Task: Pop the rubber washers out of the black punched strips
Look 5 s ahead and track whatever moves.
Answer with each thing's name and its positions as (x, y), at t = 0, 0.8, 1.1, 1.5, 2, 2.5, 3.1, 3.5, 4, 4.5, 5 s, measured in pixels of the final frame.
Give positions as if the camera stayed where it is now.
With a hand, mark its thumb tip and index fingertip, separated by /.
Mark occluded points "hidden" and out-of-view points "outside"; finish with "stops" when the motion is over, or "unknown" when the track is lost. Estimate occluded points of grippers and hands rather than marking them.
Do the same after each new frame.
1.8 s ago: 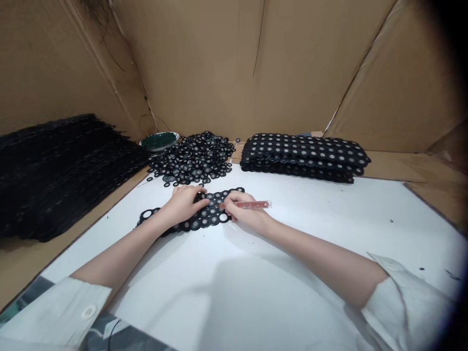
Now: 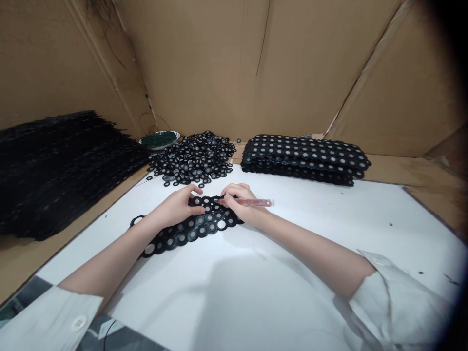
pink craft knife: (250, 203) (252, 200) (246, 205) (251, 196) (248, 202) (242, 205) (255, 191) (252, 198) (254, 200) (249, 209) (257, 194)
left hand: (207, 209)/(205, 196) (211, 202)/(206, 203) (213, 201)/(208, 205) (211, 201)/(206, 203) (214, 203)/(211, 204) (215, 203)/(215, 205) (207, 207)/(213, 194) (202, 213)/(216, 191) (210, 210)/(214, 203) (217, 207)/(212, 209) (215, 212)/(212, 209)
right hand: (226, 194)/(225, 205) (226, 194)/(228, 208) (222, 197)/(224, 207) (226, 192)/(229, 204) (227, 196)/(227, 205) (223, 197)/(228, 206) (232, 192)/(234, 203) (230, 193)/(231, 205) (230, 196)/(235, 206) (226, 201)/(233, 211) (236, 189)/(236, 199)

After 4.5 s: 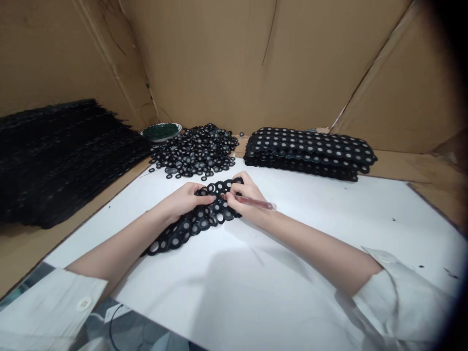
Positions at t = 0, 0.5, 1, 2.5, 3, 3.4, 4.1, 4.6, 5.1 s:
black punched rubber strip: (193, 219) (193, 225) (192, 226) (193, 226) (192, 229) (187, 228) (191, 227) (190, 243) (190, 236)
pink craft knife: (251, 202) (259, 187) (234, 219) hidden (453, 153) (255, 196) (259, 205) (252, 209) (262, 194)
left hand: (219, 199)/(214, 201) (217, 204)/(214, 202) (217, 203)/(215, 202) (217, 206)/(216, 196) (218, 210)/(213, 204) (216, 209)/(217, 199) (218, 209)/(219, 196) (222, 213)/(220, 203) (217, 192)/(217, 196)
right hand: (228, 193)/(235, 203) (238, 182)/(238, 191) (229, 197)/(220, 195) unknown

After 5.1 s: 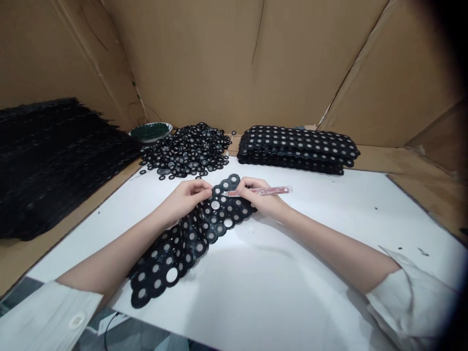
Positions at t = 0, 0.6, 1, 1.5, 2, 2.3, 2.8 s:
black punched rubber strip: (190, 237) (190, 245) (193, 241) (191, 240) (191, 246) stops
pink craft knife: (259, 191) (249, 205) (259, 192) (261, 192) (254, 206) (257, 197) (262, 190)
left hand: (215, 191)/(214, 195) (219, 196)/(217, 202) (219, 202)/(218, 197) (217, 202)/(218, 199) (223, 205)/(223, 207) (223, 205)/(226, 203) (220, 211)/(220, 206)
right hand: (237, 188)/(243, 197) (232, 196)/(236, 199) (237, 190)/(243, 195) (239, 193)/(246, 195) (234, 202)/(229, 182) (235, 199)/(232, 181) (238, 196)/(232, 181)

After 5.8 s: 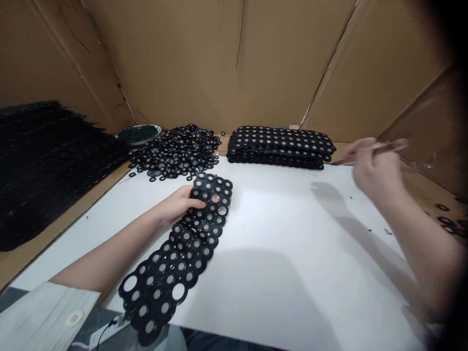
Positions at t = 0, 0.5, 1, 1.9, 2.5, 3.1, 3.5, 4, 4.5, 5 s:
pink craft knife: (373, 151) (246, 184) (246, 191) (251, 201) (258, 185) (253, 184) (253, 186) (247, 197) (252, 187) (247, 199)
left hand: (208, 207)/(217, 198) (200, 201)/(205, 198) (214, 209)/(211, 199) (215, 203)/(214, 191) (212, 192)/(213, 195) (216, 199)/(218, 198) (215, 197)/(215, 195) (211, 190)/(210, 191) (211, 189)/(208, 187) (216, 195)/(217, 194)
right hand: (365, 139)/(342, 160) (230, 184)/(237, 188) (229, 196)/(237, 200) (233, 201)/(239, 200) (240, 190)/(246, 192) (235, 183)/(242, 188) (233, 184)/(240, 189) (230, 191)/(235, 195) (235, 184)/(240, 190) (232, 193)/(238, 196)

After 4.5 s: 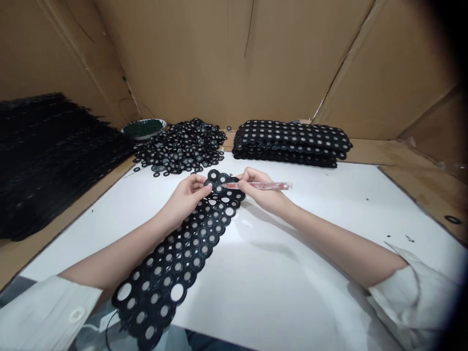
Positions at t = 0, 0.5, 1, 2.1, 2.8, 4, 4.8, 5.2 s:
pink craft knife: (258, 185) (252, 198) (260, 184) (258, 189) (258, 195) (257, 185) (247, 198) (253, 196)
left hand: (214, 186)/(212, 183) (219, 193)/(221, 191) (219, 194)/(219, 185) (223, 199)/(223, 193) (217, 198)/(216, 197) (207, 180)/(208, 187) (214, 189)/(217, 196) (218, 195)/(218, 192)
right hand: (239, 182)/(246, 187) (236, 191)/(243, 194) (239, 183)/(248, 188) (237, 188)/(245, 191) (235, 193)/(242, 196) (236, 180)/(244, 189) (233, 190)/(237, 196) (234, 187)/(237, 194)

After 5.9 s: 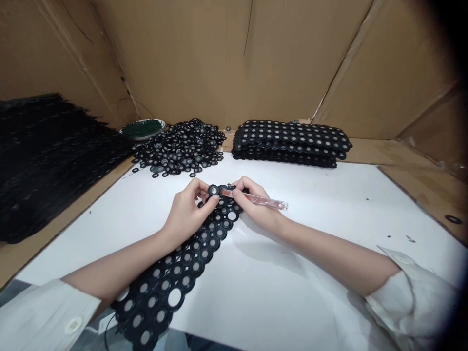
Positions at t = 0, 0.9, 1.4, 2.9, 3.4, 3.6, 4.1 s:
pink craft knife: (254, 199) (257, 204) (270, 218) hidden hidden hidden (284, 176)
left hand: (217, 195)/(211, 195) (216, 199)/(206, 200) (219, 206)/(208, 210) (211, 185)/(210, 186) (220, 193)/(219, 197) (220, 192)/(211, 204) (210, 185)/(208, 195)
right hand: (234, 190)/(238, 198) (237, 193)/(241, 201) (256, 192)/(249, 190) unknown

